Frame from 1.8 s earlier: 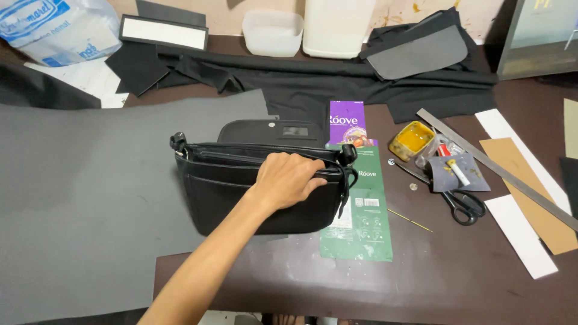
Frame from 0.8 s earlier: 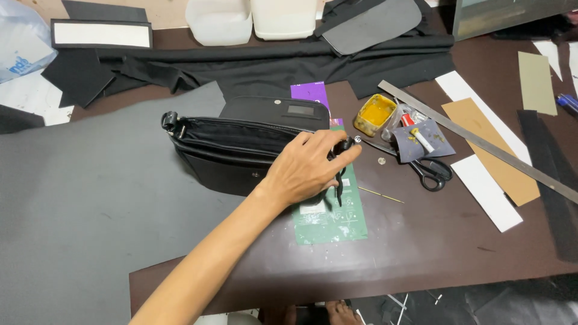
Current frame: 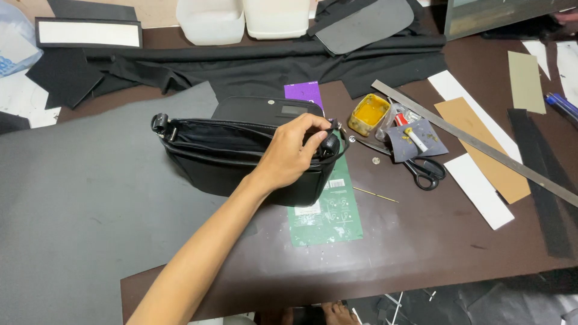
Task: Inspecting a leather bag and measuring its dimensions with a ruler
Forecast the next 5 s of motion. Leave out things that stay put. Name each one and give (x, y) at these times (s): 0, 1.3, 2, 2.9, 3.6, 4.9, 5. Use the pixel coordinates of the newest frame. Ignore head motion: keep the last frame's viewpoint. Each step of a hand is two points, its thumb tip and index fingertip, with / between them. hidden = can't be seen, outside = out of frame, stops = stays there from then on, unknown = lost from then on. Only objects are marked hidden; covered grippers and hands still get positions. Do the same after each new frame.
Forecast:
left hand: (322, 134)/(327, 129) (274, 164)/(263, 153) (274, 186)/(258, 152) (268, 189)/(257, 188) (248, 200)/(254, 189) (253, 200)/(258, 190) (254, 205)/(259, 196)
right hand: (328, 312)/(325, 300) (327, 311)/(327, 305) outside/(327, 302) (327, 300)/(335, 303) outside/(330, 307) (290, 196)/(279, 177) (297, 185)/(285, 166)

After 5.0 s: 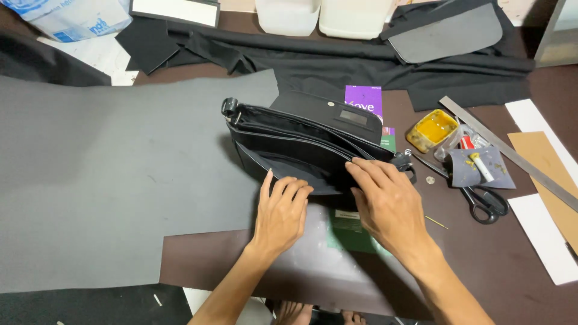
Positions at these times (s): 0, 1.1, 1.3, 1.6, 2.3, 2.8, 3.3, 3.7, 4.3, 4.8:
black leather bag: (312, 149) (308, 152) (308, 152) (309, 155) (308, 156) (307, 155) (307, 155) (304, 156) (303, 166) (298, 172)
left hand: (304, 198)/(310, 190) (300, 204)/(300, 179) (301, 205)/(300, 178) (304, 206)/(298, 188) (304, 207)/(298, 188) (305, 193)/(315, 166) (302, 197)/(310, 184) (301, 200)/(309, 185) (295, 208)/(305, 172) (296, 208)/(299, 197)
right hand: (354, 187)/(347, 166) (352, 206)/(340, 192) (354, 204)/(340, 182) (342, 209)/(336, 189) (350, 187)/(343, 178) (348, 203)/(340, 200) (363, 171)/(364, 150) (356, 187)/(359, 165) (349, 207)/(344, 197) (380, 191)/(379, 184)

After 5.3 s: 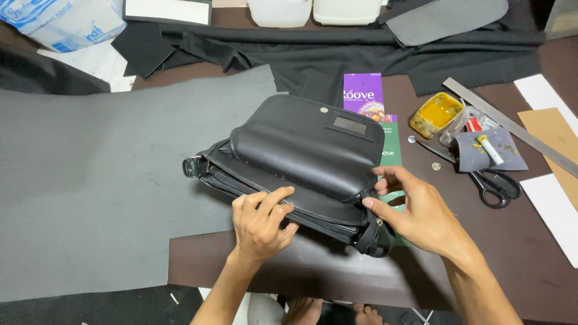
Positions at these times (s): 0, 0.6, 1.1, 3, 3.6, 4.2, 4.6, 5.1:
black leather bag: (294, 172) (295, 174) (303, 171) (286, 217) (298, 217) (292, 216) (308, 205) (299, 218)
left hand: (290, 212)/(291, 210) (293, 217)/(302, 202) (293, 217)/(300, 202) (230, 315)/(228, 309) (258, 197)/(257, 174) (255, 173)/(255, 171) (261, 169)/(244, 175) (262, 208)/(260, 193)
right hand: (370, 205)/(377, 176) (381, 178)/(389, 159) (370, 183)/(381, 146) (350, 175)/(350, 169) (357, 182)/(355, 175) (367, 215)/(374, 197) (382, 247)/(397, 222) (379, 212)/(383, 192)

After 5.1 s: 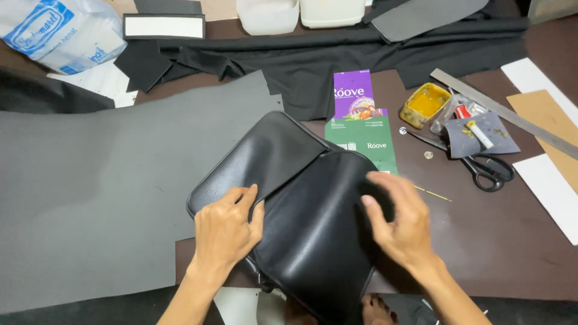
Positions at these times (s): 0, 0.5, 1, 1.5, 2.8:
black leather bag: (294, 209) (296, 207) (302, 210) (308, 212) (315, 215)
left hand: (258, 202)/(254, 188) (252, 209)/(248, 197) (252, 218)/(253, 193) (259, 224)/(270, 200) (257, 219)/(243, 174)
right hand: (368, 198)/(371, 179) (286, 234)/(287, 209) (288, 230)/(279, 204) (264, 223)/(273, 213) (296, 232)/(285, 202)

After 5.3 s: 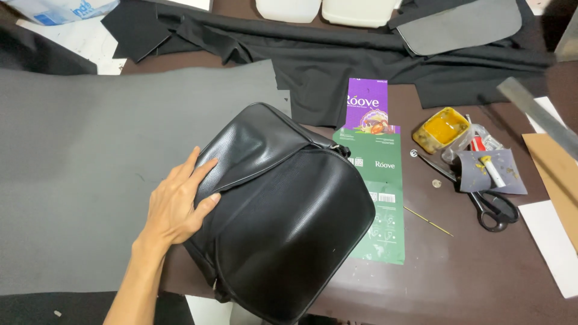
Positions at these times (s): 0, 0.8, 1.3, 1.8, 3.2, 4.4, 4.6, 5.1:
black leather bag: (275, 209) (269, 207) (264, 214) (269, 218) (286, 198) (284, 197) (282, 197) (279, 199)
long steel ruler: hidden hidden (389, 276) (396, 279) (365, 248) (359, 251) (358, 252) (366, 258)
left hand: (218, 199)/(216, 165) (213, 195)/(209, 191) (211, 195)/(210, 200) (208, 196)/(206, 201) (258, 208)/(239, 186) (267, 221)/(216, 152) (262, 223)/(224, 158) (225, 199)/(211, 210)

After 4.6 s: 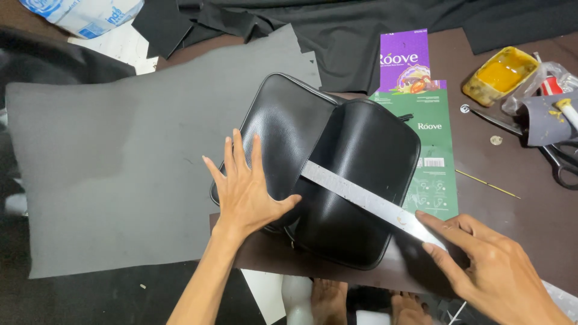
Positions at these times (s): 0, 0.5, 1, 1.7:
black leather bag: (316, 170) (312, 171) (294, 180) (266, 177)
long steel ruler: (397, 216) (404, 217) (404, 211) (327, 187)
left hand: (298, 198)/(254, 136) (260, 176)/(248, 187) (221, 188)/(205, 207) (202, 189)/(207, 152)
right hand: (432, 250)/(421, 216) (433, 249)/(425, 210) (449, 245)/(434, 200) (399, 209)/(356, 175)

